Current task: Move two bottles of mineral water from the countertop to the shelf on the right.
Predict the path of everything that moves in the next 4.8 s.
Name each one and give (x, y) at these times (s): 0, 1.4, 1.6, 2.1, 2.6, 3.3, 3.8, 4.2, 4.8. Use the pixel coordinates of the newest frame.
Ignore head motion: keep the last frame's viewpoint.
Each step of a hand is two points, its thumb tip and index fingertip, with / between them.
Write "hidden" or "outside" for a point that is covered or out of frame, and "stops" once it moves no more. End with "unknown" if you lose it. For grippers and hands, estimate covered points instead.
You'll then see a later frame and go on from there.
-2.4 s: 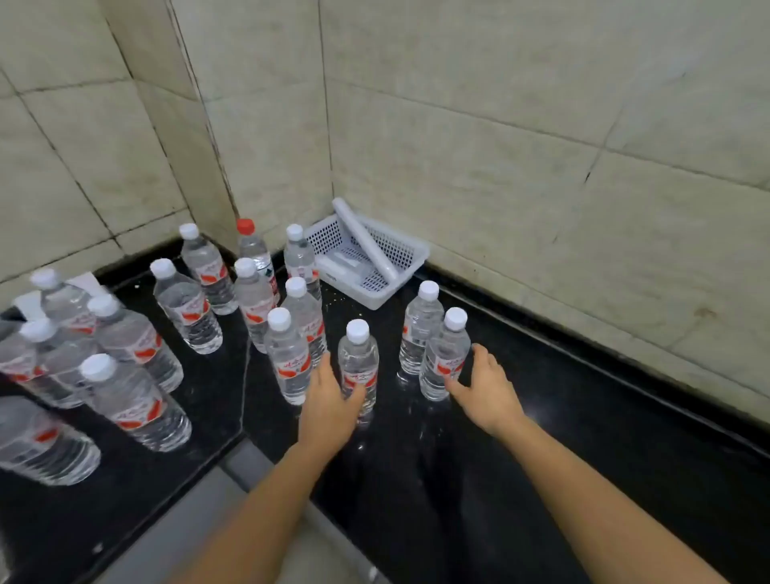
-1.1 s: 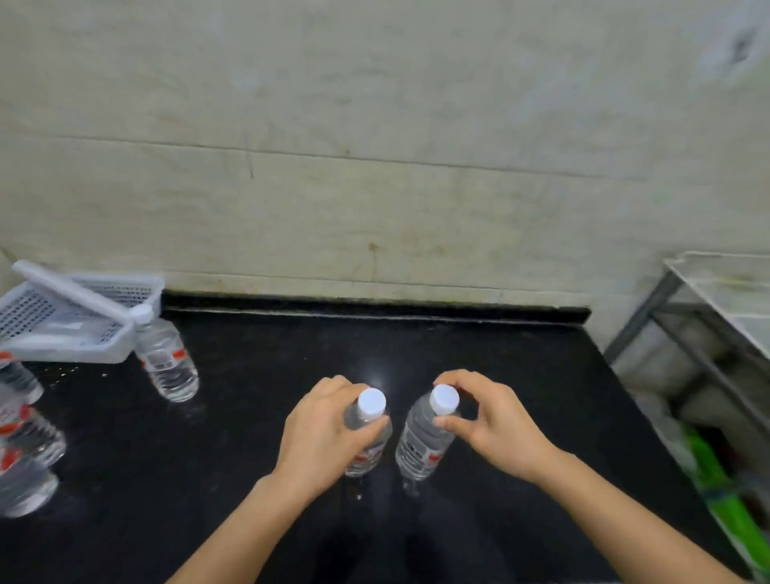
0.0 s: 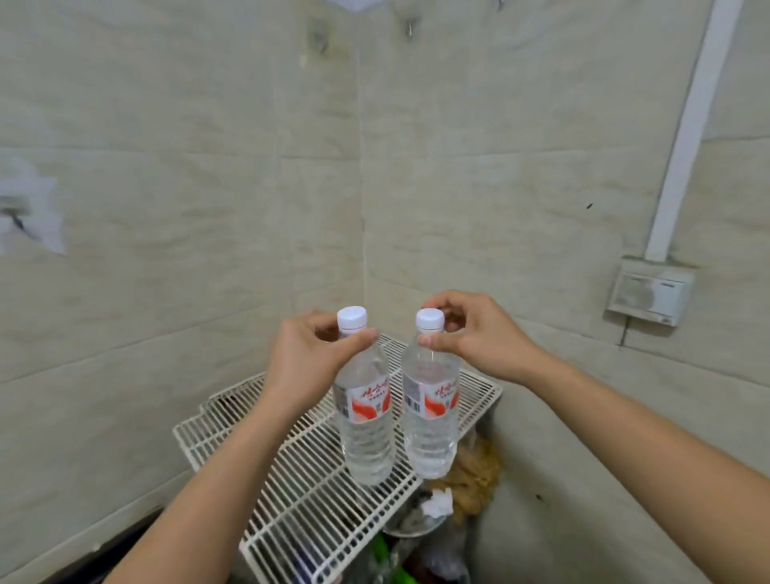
white-capped water bottle: (363, 401) (359, 299) stops
white-capped water bottle: (431, 397) (376, 296) stops
left hand: (378, 331)/(366, 335) (362, 267)/(353, 266) (361, 270)/(349, 264) (340, 272)/(327, 270) (124, 487)/(105, 475) unknown
right hand: (418, 343)/(421, 319) (364, 269)/(366, 261) (368, 270)/(366, 263) (365, 265)/(359, 254) (185, 466)/(179, 435) unknown

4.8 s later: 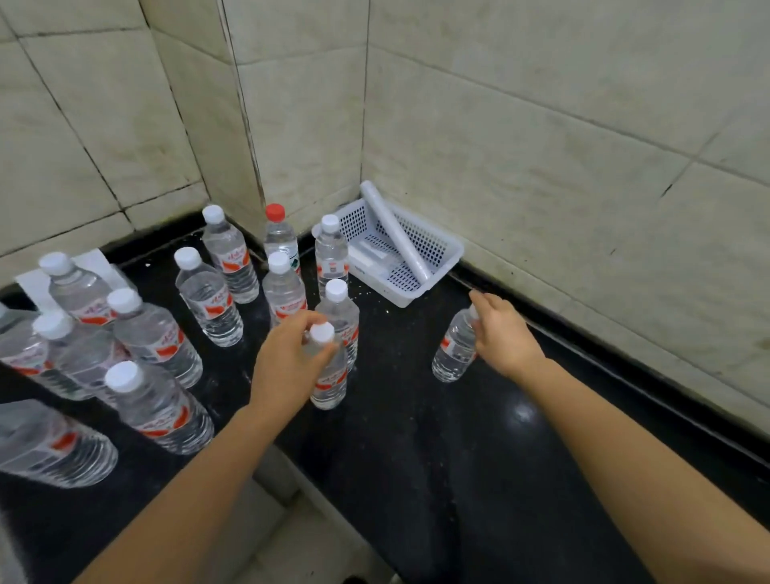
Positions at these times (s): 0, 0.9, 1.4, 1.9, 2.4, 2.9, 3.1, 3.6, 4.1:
white-capped water bottle: (326, 367) (630, 542) outside hidden hidden hidden hidden hidden hidden
white-capped water bottle: (458, 344) outside hidden hidden hidden hidden hidden hidden hidden
left hand: (336, 342)/(329, 323) outside/(754, 582) unknown
right hand: (479, 329)/(476, 289) outside unknown

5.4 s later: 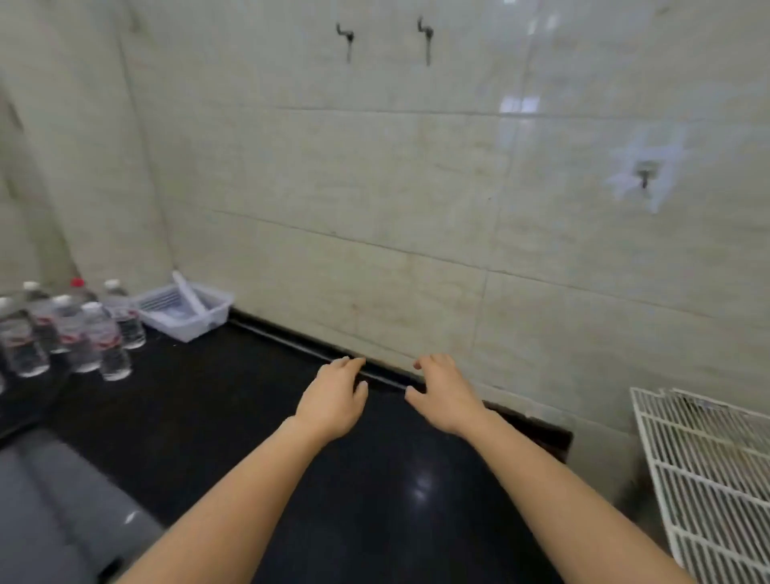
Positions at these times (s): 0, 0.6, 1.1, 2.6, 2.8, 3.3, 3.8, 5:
white-capped water bottle: hidden outside outside outside outside (189, 424) (460, 472) outside
white-capped water bottle: hidden outside outside outside (49, 376) (236, 457) (555, 571) outside
left hand: (366, 378)/(362, 354) (7, 430)/(4, 410) outside outside outside (176, 387)/(182, 383) (494, 407)/(449, 403) outside
right hand: (407, 383)/(416, 362) (79, 427)/(97, 396) outside/(5, 368) outside (28, 346)/(47, 344) (215, 411)/(235, 409) (559, 460)/(610, 508) outside

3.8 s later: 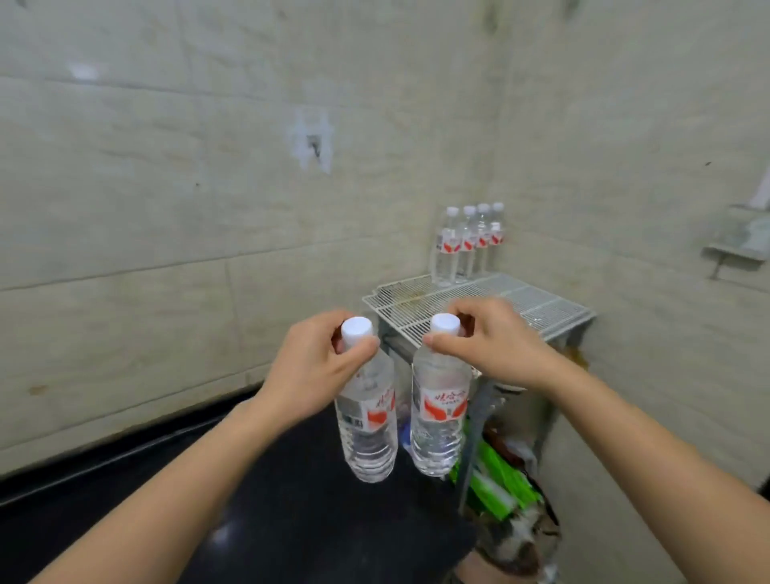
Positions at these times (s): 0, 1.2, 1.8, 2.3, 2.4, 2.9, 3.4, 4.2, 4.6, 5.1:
white-capped water bottle: (366, 403) (509, 244) stops
white-capped water bottle: (440, 399) (540, 237) (526, 237) stops
left hand: (373, 336)/(346, 357) (513, 214)/(506, 220) (509, 217)/(506, 221) (510, 216)/(507, 217) (512, 217)/(508, 217) (510, 218)/(498, 209) (442, 248)/(428, 240) outside unknown
right hand: (423, 336)/(449, 341) (527, 215)/(542, 216) (510, 218)/(524, 216) (512, 218)/(522, 217) (514, 218)/(521, 217) (518, 209)/(514, 198) (459, 241)/(451, 232) outside unknown

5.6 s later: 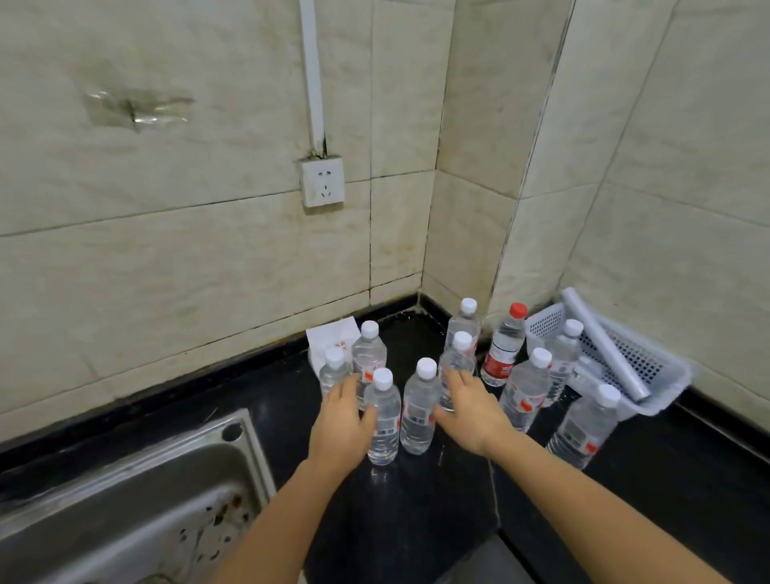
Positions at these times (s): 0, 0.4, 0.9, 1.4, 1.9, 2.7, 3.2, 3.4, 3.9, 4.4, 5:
white-capped water bottle: (383, 417) (384, 420) (399, 437) outside hidden hidden hidden hidden hidden hidden hidden
white-capped water bottle: (420, 407) (418, 413) (444, 442) outside hidden hidden hidden hidden hidden hidden hidden
left hand: (377, 396)/(365, 375) (393, 380)/(383, 365) (415, 423)/(408, 414) outside unknown
right hand: (431, 403)/(440, 363) (422, 381)/(421, 352) (460, 447)/(465, 426) outside unknown

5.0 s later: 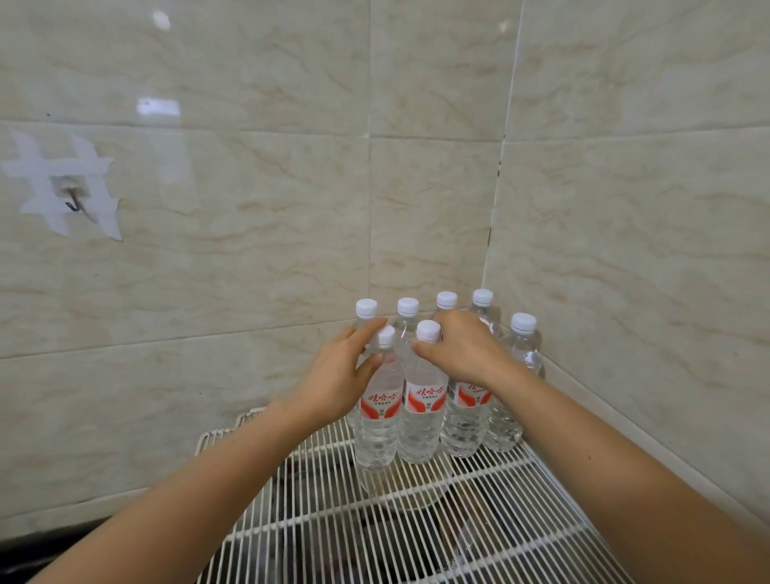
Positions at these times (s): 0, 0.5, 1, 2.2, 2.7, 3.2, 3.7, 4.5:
white-capped water bottle: (379, 400) (361, 410) hidden hidden hidden hidden hidden hidden
white-capped water bottle: (422, 395) (406, 416) hidden hidden hidden hidden hidden hidden
left hand: (386, 351)/(385, 312) (296, 378)/(301, 336) outside unknown
right hand: (417, 344)/(438, 349) (348, 354)/(356, 326) outside unknown

